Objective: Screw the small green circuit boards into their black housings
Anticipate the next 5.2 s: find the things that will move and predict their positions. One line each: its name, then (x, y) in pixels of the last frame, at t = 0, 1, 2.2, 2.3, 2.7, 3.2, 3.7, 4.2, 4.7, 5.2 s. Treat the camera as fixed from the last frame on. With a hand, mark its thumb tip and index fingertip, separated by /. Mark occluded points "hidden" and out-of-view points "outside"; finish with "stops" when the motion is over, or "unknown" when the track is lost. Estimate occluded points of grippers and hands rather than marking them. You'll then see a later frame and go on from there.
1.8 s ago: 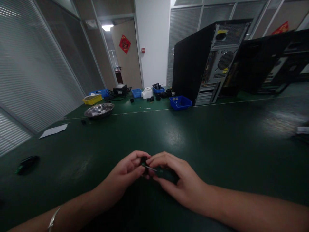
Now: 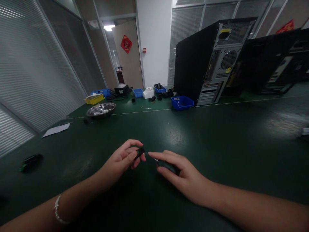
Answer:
small black housing: (141, 151) (139, 157) (141, 160) (140, 158) (140, 160) (141, 159) (140, 158) (139, 151) (141, 157) (142, 161)
small green circuit board: (139, 153) (140, 157) (140, 160) (139, 158) (140, 160) (140, 159) (139, 159) (139, 159) (139, 158) (141, 161)
left hand: (140, 151)/(144, 147) (145, 162)/(149, 156) (145, 164)/(150, 158) (145, 164)/(150, 158) (145, 165)/(150, 159) (145, 166)/(149, 159) (145, 164)/(145, 153) (139, 154)/(144, 137) (142, 160)/(152, 154) (141, 166)/(149, 157)
right hand: (158, 170)/(148, 155) (158, 171)/(146, 158) (158, 173)/(147, 161) (158, 173)/(146, 161) (159, 175)/(147, 163) (159, 175)/(147, 164) (158, 173)/(147, 159) (158, 178)/(146, 162) (158, 175)/(146, 160) (158, 172)/(146, 160)

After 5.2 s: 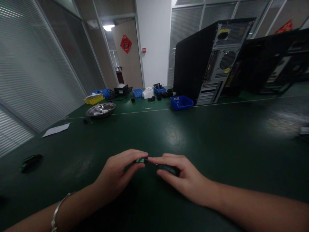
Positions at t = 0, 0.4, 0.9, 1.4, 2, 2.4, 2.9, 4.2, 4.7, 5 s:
green-handled screwdriver: (164, 167) (163, 167) (164, 167) (164, 170) (166, 162) (166, 161) (164, 162) (165, 162) (164, 165) (162, 166)
small black housing: (141, 160) (141, 161) (143, 161) (142, 162) (148, 184) (143, 174) (142, 165) (149, 165) (150, 169) (150, 168)
small green circuit board: (141, 160) (140, 161) (141, 160) (142, 162) (147, 168) (151, 172) (155, 177) (152, 170) (153, 174) hidden
left hand: (141, 165)/(148, 157) (142, 164)/(149, 157) (143, 164)/(150, 157) (142, 167)/(150, 160) (153, 194)/(156, 178) (150, 181)/(150, 178) (144, 157)/(145, 156) (152, 175)/(155, 159) (156, 182)/(160, 165) (155, 182)/(158, 166)
right hand: (158, 171)/(146, 160) (158, 173)/(146, 160) (158, 171)/(146, 160) (157, 177)/(145, 166) (160, 166)/(152, 153) (160, 166)/(151, 153) (159, 171)/(151, 160) (157, 168)/(152, 165) (156, 171)/(154, 171) (158, 173)/(155, 171)

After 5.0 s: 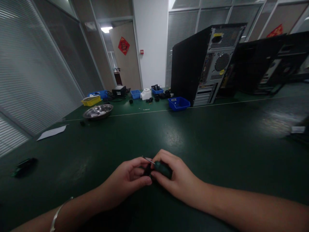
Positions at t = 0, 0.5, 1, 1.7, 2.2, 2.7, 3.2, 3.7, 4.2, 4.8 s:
small black housing: (148, 169) (108, 131) (79, 130) (139, 156) (139, 157) (140, 160) stops
left hand: (153, 183)/(156, 168) (107, 133)/(111, 128) (80, 124)/(83, 123) (140, 159)/(146, 151) (140, 160)/(145, 154) (141, 162)/(146, 156) stops
right hand: (155, 174)/(153, 172) (157, 169)/(155, 169) (156, 170)/(154, 170) (156, 167)/(145, 152) (154, 169)/(144, 154) (155, 171)/(144, 157) (154, 171)/(144, 160) (155, 172)/(144, 161) (155, 174)/(144, 162) (154, 175)/(143, 162)

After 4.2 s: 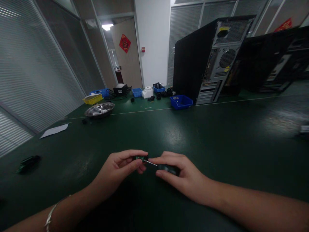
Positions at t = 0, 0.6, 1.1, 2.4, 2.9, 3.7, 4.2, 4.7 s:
green-handled screwdriver: (163, 168) (163, 168) (163, 169) (163, 165) (163, 164) (162, 165) (159, 167) (166, 160)
small black housing: (141, 159) (142, 159) (141, 160) (143, 154) (141, 155) (142, 157) (142, 157) (143, 171)
small green circuit board: (140, 159) (140, 159) (140, 159) (141, 155) (140, 156) (141, 159) (141, 159) (146, 168)
left hand: (143, 162)/(147, 156) (142, 161)/(147, 156) (142, 161)/(148, 157) (140, 155)/(146, 151) (142, 159)/(147, 151) (142, 158)/(147, 154) (142, 159)/(148, 155) (146, 170)/(145, 169)
right hand: (157, 173)/(146, 161) (156, 175)/(145, 161) (157, 174)/(146, 163) (158, 169)/(147, 158) (157, 166)/(147, 157) (157, 168)/(146, 159) (154, 170)/(143, 162) (158, 163)/(149, 154)

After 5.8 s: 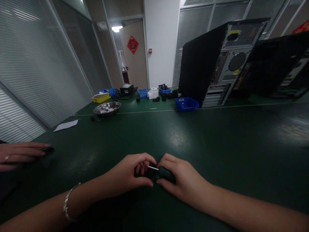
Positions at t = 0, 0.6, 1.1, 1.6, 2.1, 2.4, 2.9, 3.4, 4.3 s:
green-handled screwdriver: (163, 171) (165, 168) (168, 159) (169, 157) (172, 158) (172, 161) (170, 161) (169, 163) (166, 168)
small black housing: (151, 173) (153, 170) (152, 171) (152, 172) (152, 167) (153, 167) (153, 164) (155, 166) (155, 167)
small green circuit board: (157, 177) (160, 166) (163, 157) (163, 156) (165, 158) (165, 163) (163, 163) (162, 168) (159, 170)
left hand: (155, 187)/(157, 167) (158, 187)/(157, 167) (156, 184)/(160, 163) (155, 184)/(164, 159) (157, 182)/(158, 161) (158, 182)/(158, 161) (156, 178)/(159, 159) (157, 177)/(160, 158) (162, 180)/(163, 162)
right hand: (161, 182)/(155, 175) (161, 175)/(157, 166) (165, 163)/(161, 159) (164, 162)/(161, 154) (164, 163)/(164, 156) (164, 168)/(165, 160) (161, 171)/(162, 162) (160, 173)/(161, 165) (158, 175)/(160, 170)

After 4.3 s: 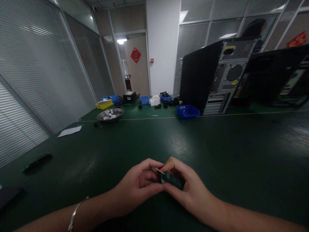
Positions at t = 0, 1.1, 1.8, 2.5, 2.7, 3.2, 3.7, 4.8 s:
green-handled screwdriver: (169, 177) (172, 168) (172, 170) (171, 169) (172, 169) (169, 174) (169, 175) (170, 177)
small black housing: (158, 176) (148, 158) (86, 133) (136, 146) (148, 158) (147, 163) (148, 166) (148, 166)
small green circuit board: (163, 180) (149, 162) hidden hidden (146, 159) (146, 163) (147, 166) (147, 166)
left hand: (165, 190)/(166, 171) (151, 161)/(151, 149) (86, 127)/(87, 126) (135, 143)/(139, 141) (147, 156)/(153, 155) (152, 168)/(156, 162) (153, 171)/(157, 166) (154, 172)/(158, 167)
right hand: (161, 185)/(163, 180) (164, 174)/(160, 167) (164, 175)/(161, 171) (165, 172)/(160, 163) (165, 171)/(158, 160) (164, 177)/(154, 165) (164, 179)/(153, 167) (164, 181)/(153, 168)

